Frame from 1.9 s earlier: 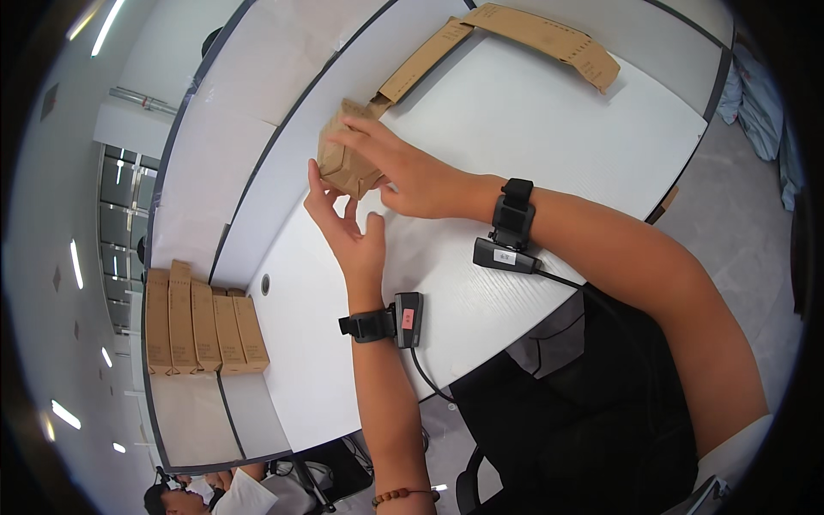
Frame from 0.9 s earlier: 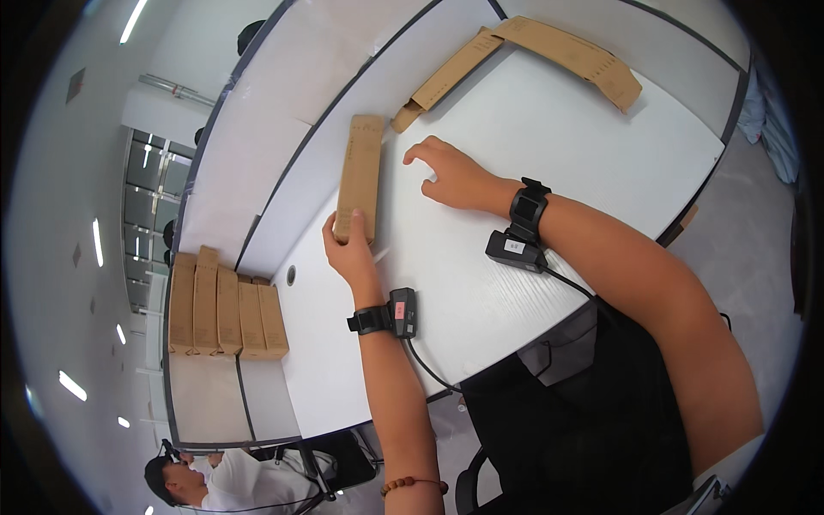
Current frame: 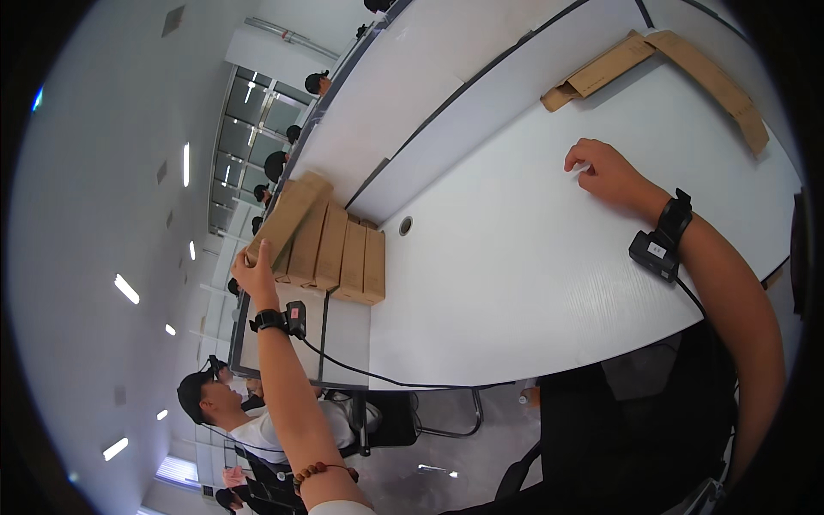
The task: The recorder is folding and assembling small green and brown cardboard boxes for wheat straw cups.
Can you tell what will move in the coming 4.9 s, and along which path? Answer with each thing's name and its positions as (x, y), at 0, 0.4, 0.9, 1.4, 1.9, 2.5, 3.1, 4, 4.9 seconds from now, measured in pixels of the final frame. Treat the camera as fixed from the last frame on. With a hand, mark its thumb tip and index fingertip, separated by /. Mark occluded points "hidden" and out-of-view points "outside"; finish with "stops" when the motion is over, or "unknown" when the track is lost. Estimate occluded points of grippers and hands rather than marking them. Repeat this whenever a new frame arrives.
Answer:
brown cardboard cup box: (287, 216) (260, 199) (254, 221) (251, 220) (258, 221) (265, 224) stops
left hand: (260, 240)/(248, 245) (229, 226)/(223, 235) (246, 252)/(235, 240) (236, 244)/(225, 251) (242, 251)/(230, 257) (304, 267)/(281, 243) (313, 277)/(301, 263) (365, 300)/(343, 291) (512, 184)/(499, 174)
right hand: (586, 174)/(578, 168) (588, 177)/(579, 172) (586, 178)/(579, 173) (585, 176)/(579, 171) (585, 178)/(578, 173) (583, 176)/(577, 172) (584, 174)/(579, 171) (579, 174)/(574, 169) (581, 164)/(564, 142)

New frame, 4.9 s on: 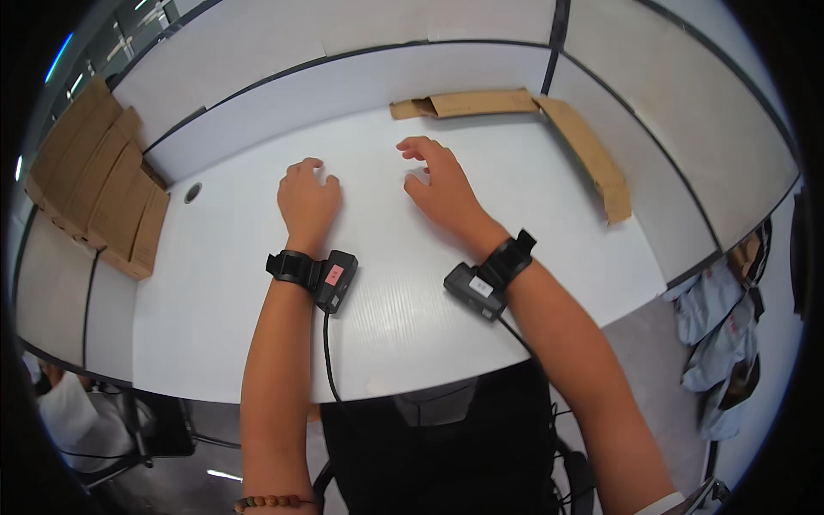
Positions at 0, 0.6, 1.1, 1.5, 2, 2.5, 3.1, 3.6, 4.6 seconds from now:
green and brown cardboard cup box: (474, 103) (474, 103) (413, 124) (366, 111) (347, 132) (345, 135) (343, 138) (367, 148) (376, 154)
left hand: (326, 177)/(315, 163) (351, 176)/(341, 157) (309, 138)/(310, 125) (379, 161)/(338, 121) (364, 162)/(360, 147) (348, 147)/(367, 141) (348, 147)/(345, 141) (338, 147)/(378, 148) (347, 149)/(376, 154)
right hand: (412, 177)/(403, 149) (456, 122)/(473, 95) (449, 134)/(429, 117) (393, 172)/(408, 108) (393, 173)/(401, 126) (369, 187)/(379, 145) (378, 170)/(373, 177) (386, 149)/(368, 151) (378, 158)/(384, 146)

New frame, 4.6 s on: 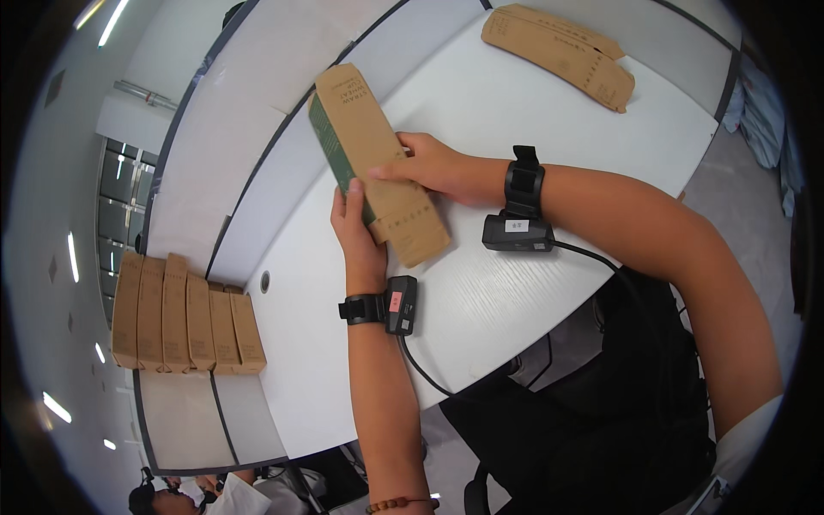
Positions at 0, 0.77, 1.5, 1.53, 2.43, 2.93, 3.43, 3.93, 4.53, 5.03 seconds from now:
green and brown cardboard cup box: (373, 165) (352, 169) (347, 169) (347, 169) (325, 160) (348, 201) (358, 165) (365, 158) (361, 157) (351, 159)
left hand: (343, 179)/(373, 165) (367, 185)/(362, 167) (365, 189)/(367, 172) (365, 188)/(366, 172) (362, 173)/(322, 169) (359, 186)/(307, 175) (396, 191)/(326, 156) (358, 179)/(335, 155) (382, 185)/(353, 179) (359, 190)/(361, 174)
right hand: (371, 170)/(376, 153) (367, 149)/(371, 161) (376, 164)/(362, 146) (375, 163)/(363, 149) (375, 168)/(360, 122) (382, 185)/(328, 144) (382, 177)/(372, 139) (396, 143)/(368, 133) (402, 153)/(388, 145) (403, 151)/(383, 148)

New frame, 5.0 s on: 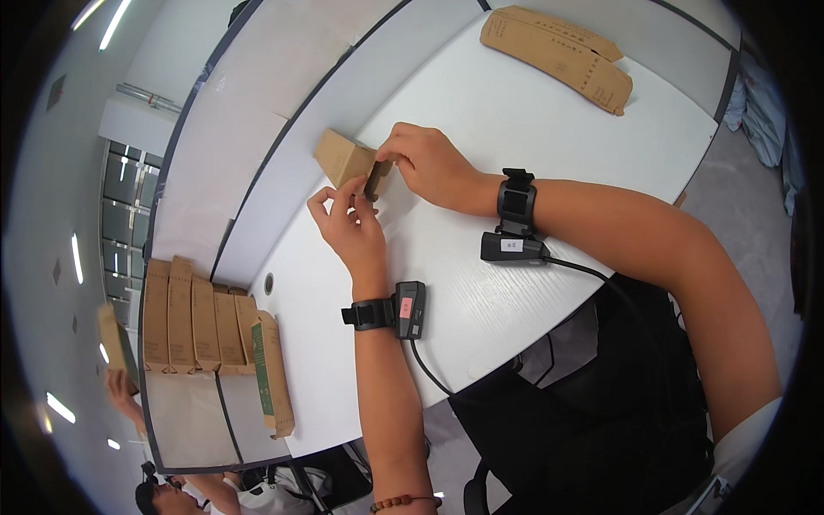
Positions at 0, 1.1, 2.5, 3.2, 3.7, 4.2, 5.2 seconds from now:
green and brown cardboard cup box: (352, 164) (358, 153) (349, 151) (356, 152) (356, 151) (357, 152) (365, 128)
left hand: (360, 194)/(362, 178) (386, 193)/(351, 169) (357, 183)/(321, 178) (369, 184)/(330, 164) (369, 185)/(332, 165) (372, 184)/(328, 162) (361, 185)/(353, 163)
right hand: (402, 155)/(383, 153) (392, 166)/(372, 130) (381, 179)/(360, 146) (387, 173)/(370, 140) unknown

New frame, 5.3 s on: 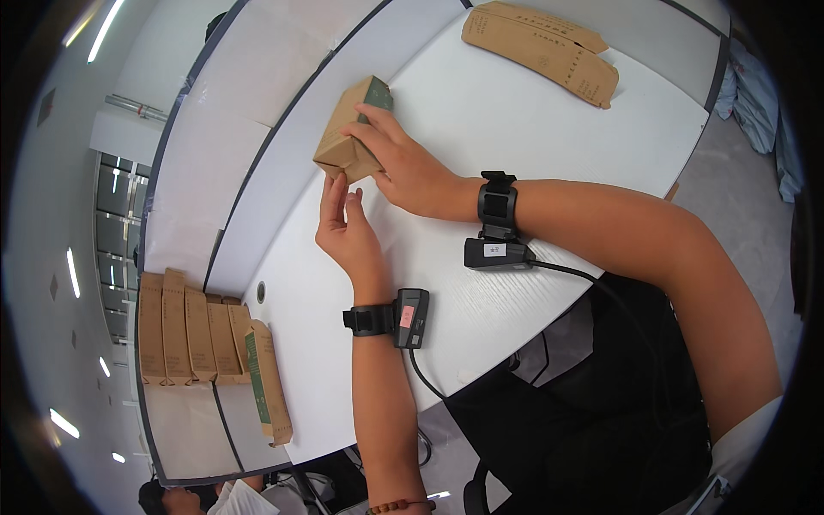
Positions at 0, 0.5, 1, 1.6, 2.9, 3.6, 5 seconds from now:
green and brown cardboard cup box: (353, 130) (345, 141) (344, 142) (332, 166) (134, 294) (127, 327) hidden
green and brown cardboard cup box: (269, 382) (269, 382) (269, 382) (269, 382) (269, 382) (269, 382) (315, 192)
left hand: (350, 190)/(339, 168) (341, 194)/(339, 183) (338, 194)/(329, 187) (329, 192)/(300, 201) (140, 334)/(132, 345) (125, 356)/(106, 376) (354, 216)/(357, 204)
right hand: (378, 166)/(346, 128) (377, 175)/(338, 139) (373, 181)/(341, 142) (376, 185)/(344, 147) (395, 169)/(379, 149) (399, 166)/(381, 146) (354, 208)/(341, 161)

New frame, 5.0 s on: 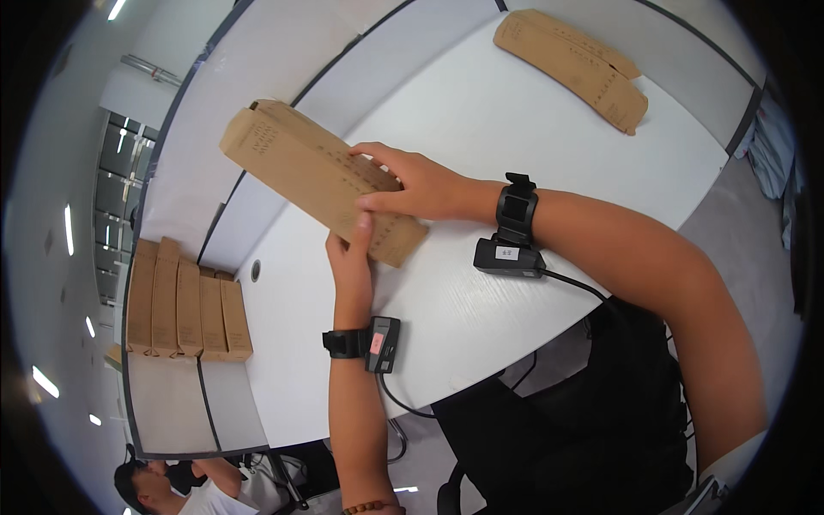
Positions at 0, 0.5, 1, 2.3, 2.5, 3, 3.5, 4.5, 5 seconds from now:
green and brown cardboard cup box: (322, 178) (353, 184) (300, 174) (339, 172) (343, 175) (338, 175) (344, 170) (333, 197) (324, 212)
left hand: (360, 208)/(363, 195) (340, 213)/(312, 179) (344, 213)/(324, 188) (332, 217)/(326, 202) (329, 221)/(327, 210) (352, 219)/(308, 192) (346, 222)/(316, 198) (362, 216)/(333, 196) (315, 219)/(325, 230)
right hand: (361, 200)/(352, 150) (364, 161)/(368, 136) (359, 206)/(355, 139) (368, 194)/(343, 167) (372, 181)/(359, 175) (364, 218)/(347, 180) (361, 197)/(358, 177) (372, 207)/(344, 189) (362, 237)/(332, 198)

